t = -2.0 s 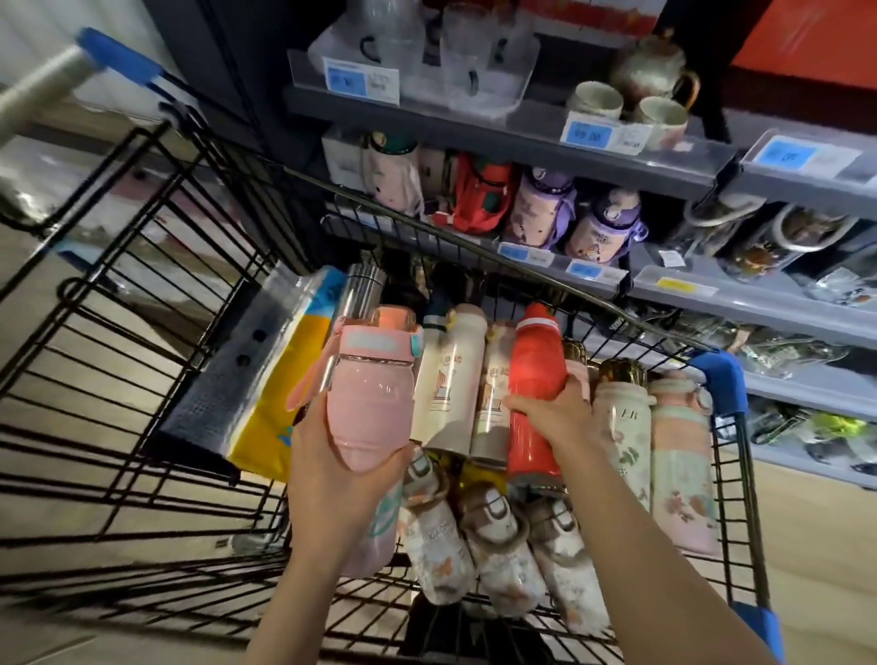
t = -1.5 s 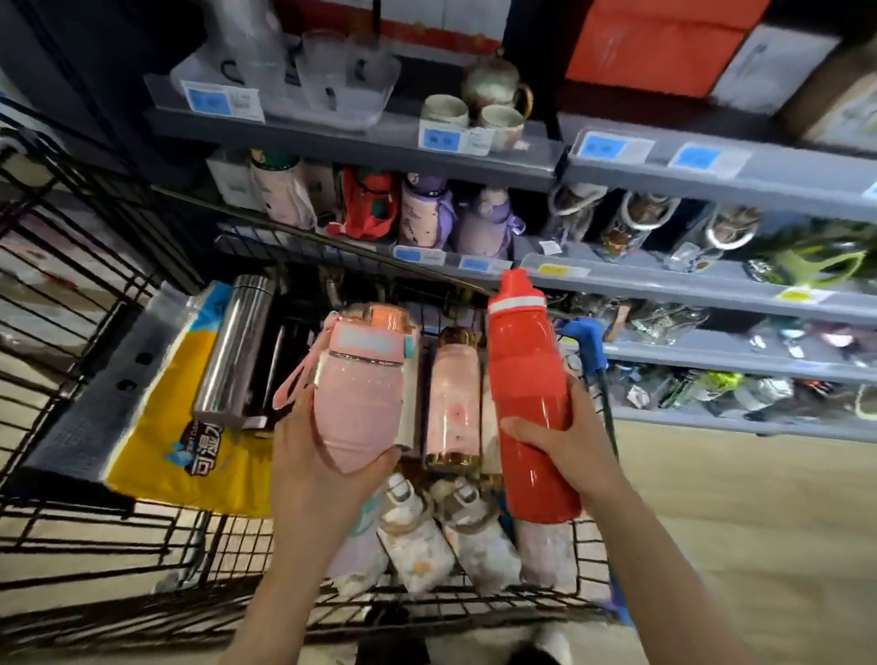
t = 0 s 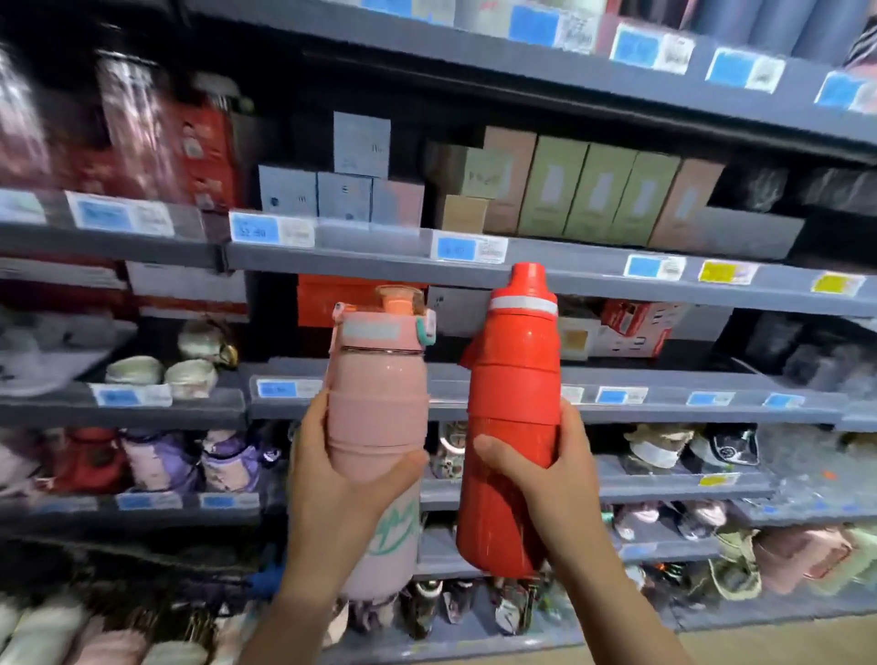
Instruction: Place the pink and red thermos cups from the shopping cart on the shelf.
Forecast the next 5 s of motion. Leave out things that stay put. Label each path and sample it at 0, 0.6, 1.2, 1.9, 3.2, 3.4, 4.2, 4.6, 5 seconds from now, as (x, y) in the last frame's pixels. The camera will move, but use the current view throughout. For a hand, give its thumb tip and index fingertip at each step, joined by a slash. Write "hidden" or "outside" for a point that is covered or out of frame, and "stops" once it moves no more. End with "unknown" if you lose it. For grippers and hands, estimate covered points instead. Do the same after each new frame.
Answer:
pink bottle with strap and green lettering: (377, 446) (297, 282) (280, 92) (283, 104) (443, 117) (467, 115) outside outside outside
red thermos bottle: (511, 425) (442, 122) outside outside outside stops
left hand: (432, 460)/(341, 380) (339, 283)/(241, 217) (321, 106)/(223, 13) (331, 115)/(219, 27) (464, 189)/(402, 64) (474, 204)/(423, 68) (316, 224)/(257, 173) (319, 223)/(262, 179) (314, 220)/(254, 171)
right hand: (479, 450)/(519, 391) (425, 136)/(428, 118) outside outside (403, 151)/(452, 52) (439, 149)/(467, 64) outside outside outside

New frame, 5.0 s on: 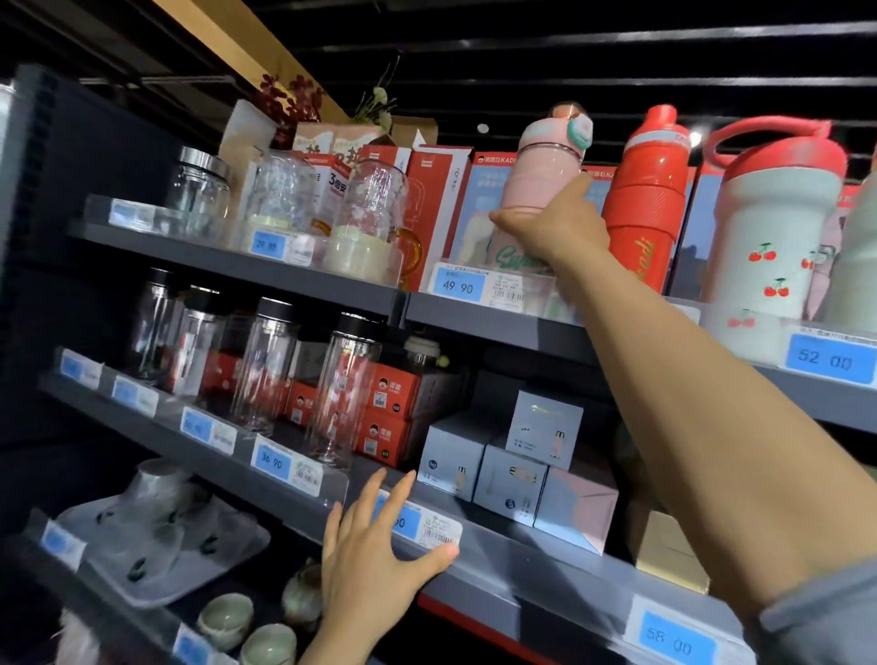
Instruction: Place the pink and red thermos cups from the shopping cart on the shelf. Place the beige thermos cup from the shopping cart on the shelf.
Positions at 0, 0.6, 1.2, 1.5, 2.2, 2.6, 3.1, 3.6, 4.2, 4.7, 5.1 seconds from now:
pink bottle with strap and green lettering: (541, 199) (538, 224) stops
left hand: (462, 534)/(414, 455) (460, 534)/(414, 462) outside unknown
right hand: (493, 210)/(588, 174) (555, 289)/(568, 258) outside unknown

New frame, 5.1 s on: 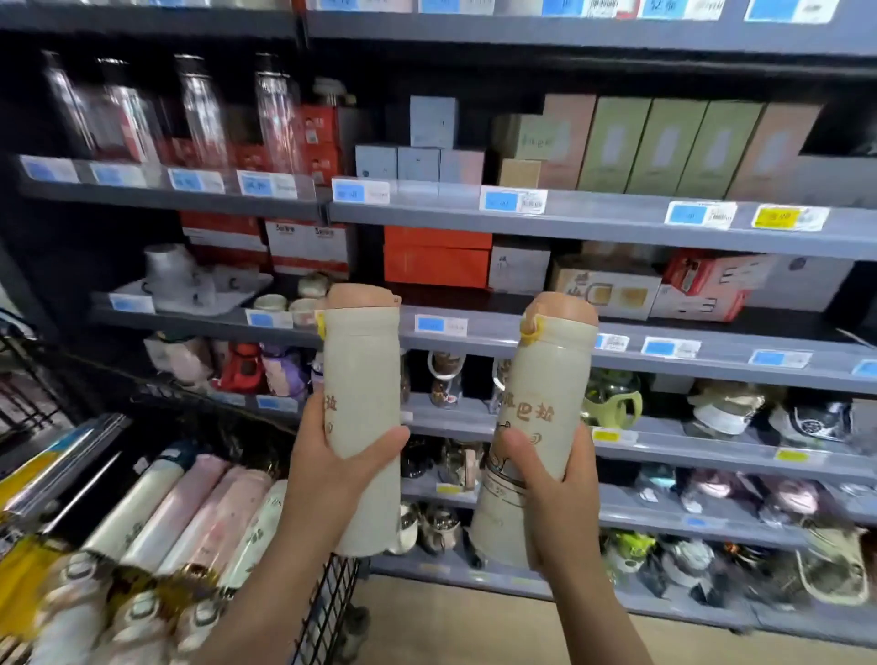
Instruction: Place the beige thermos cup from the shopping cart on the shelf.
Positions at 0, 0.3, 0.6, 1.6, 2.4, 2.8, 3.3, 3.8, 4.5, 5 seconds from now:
beige thermos with tan lid: (363, 418) (378, 334) (363, 235) (305, 156) (339, 186) (340, 200) (369, 119) (360, 125) (368, 133) (363, 146)
beige thermos with tan lid: (534, 428) (547, 330) (511, 202) (445, 118) (460, 140) (457, 126) stops
left hand: (418, 431)/(362, 389) (423, 329)/(374, 300) (403, 223)/(352, 210) (363, 153)/(297, 130) (385, 169)/(341, 151) (391, 176)/(339, 156) (391, 158)/(337, 93) (369, 183)/(331, 154) (369, 189)/(339, 166) (366, 215)/(341, 187)
right hand: (501, 439)/(527, 411) (512, 331)/(544, 317) (472, 213)/(510, 196) (422, 150)/(442, 102) (434, 150)/(462, 137) (453, 133)/(486, 100) (353, 133)/(375, 75) (342, 128)/(364, 67) (337, 106)/(374, 120) (365, 136)/(400, 94)

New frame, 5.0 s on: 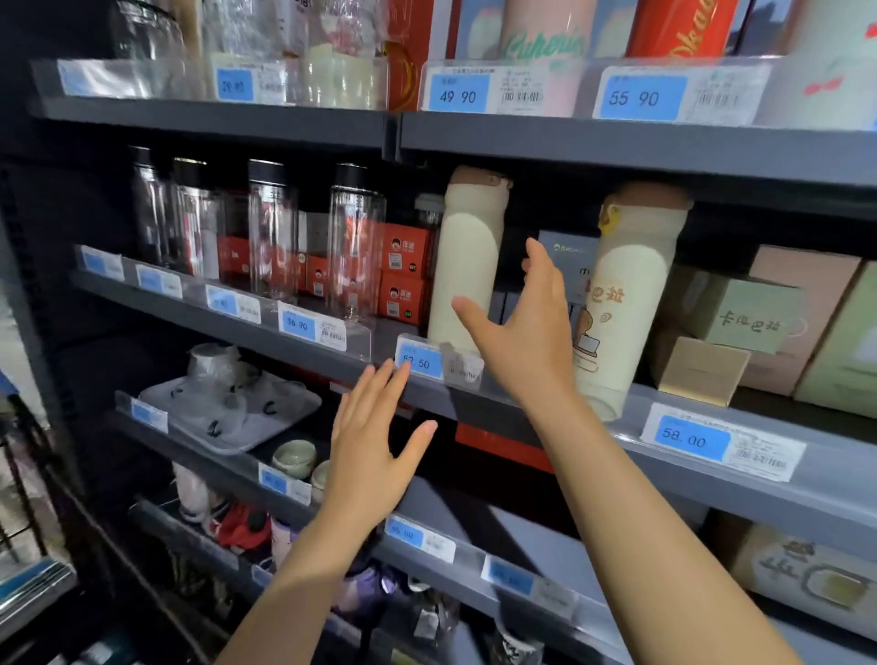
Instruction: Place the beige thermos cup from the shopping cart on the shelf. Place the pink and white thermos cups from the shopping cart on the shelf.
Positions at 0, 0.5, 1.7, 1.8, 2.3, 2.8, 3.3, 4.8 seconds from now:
beige thermos with tan lid: (623, 299) (626, 306) (650, 283) stops
left hand: (433, 416)/(406, 356) (484, 448)/(444, 381) outside outside outside outside outside outside
right hand: (457, 294)/(529, 236) (583, 337)/(653, 296) outside outside outside outside outside outside

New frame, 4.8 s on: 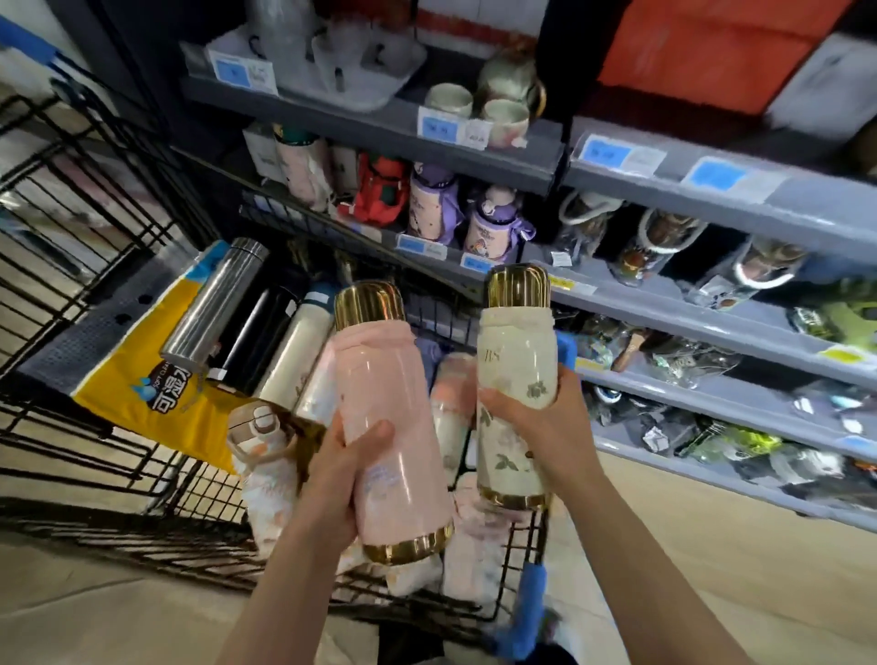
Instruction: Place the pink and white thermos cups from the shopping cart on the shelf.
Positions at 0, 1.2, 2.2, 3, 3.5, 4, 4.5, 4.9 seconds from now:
pink thermos with gold cap: (389, 425) outside outside outside outside outside outside outside
white floral thermos with gold cap: (517, 391) outside outside outside outside stops
left hand: (399, 450)/(391, 399) outside outside outside outside outside outside outside

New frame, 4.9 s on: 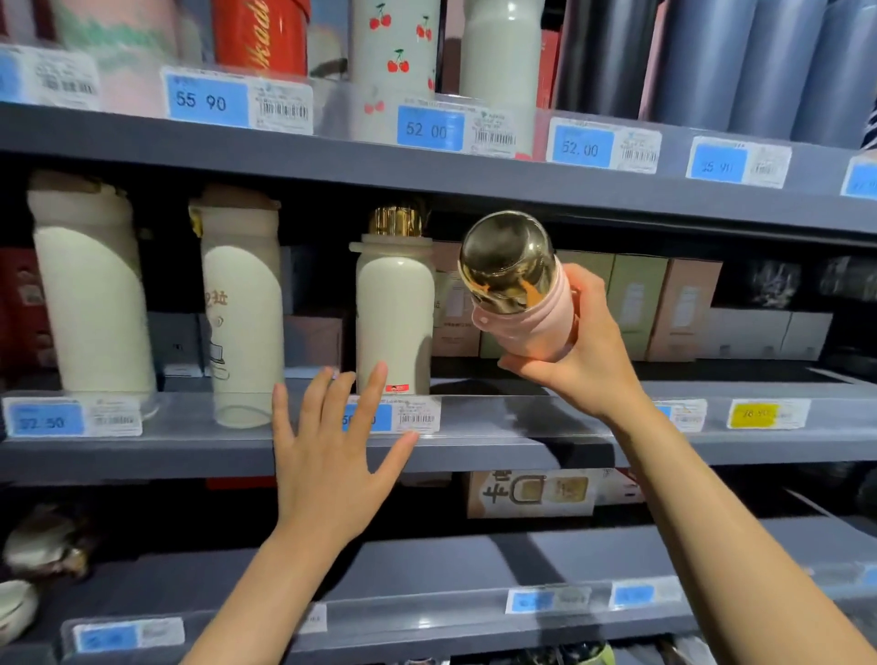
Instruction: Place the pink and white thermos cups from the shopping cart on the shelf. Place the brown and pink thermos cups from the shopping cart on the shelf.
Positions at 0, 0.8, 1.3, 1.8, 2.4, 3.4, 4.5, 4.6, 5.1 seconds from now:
pink thermos with gold cap: (521, 295) (598, 309) (537, 317) (500, 321) (497, 320) hidden hidden hidden hidden
left hand: (405, 425)/(373, 364) (403, 432)/(373, 371) (404, 428)/(373, 372) (402, 434)/(374, 374) (378, 510)/(356, 426) unknown
right hand: (501, 362)/(547, 265) (550, 323)/(621, 313) (510, 308)/(566, 302) (463, 323)/(525, 293) (496, 444)/(536, 389) unknown

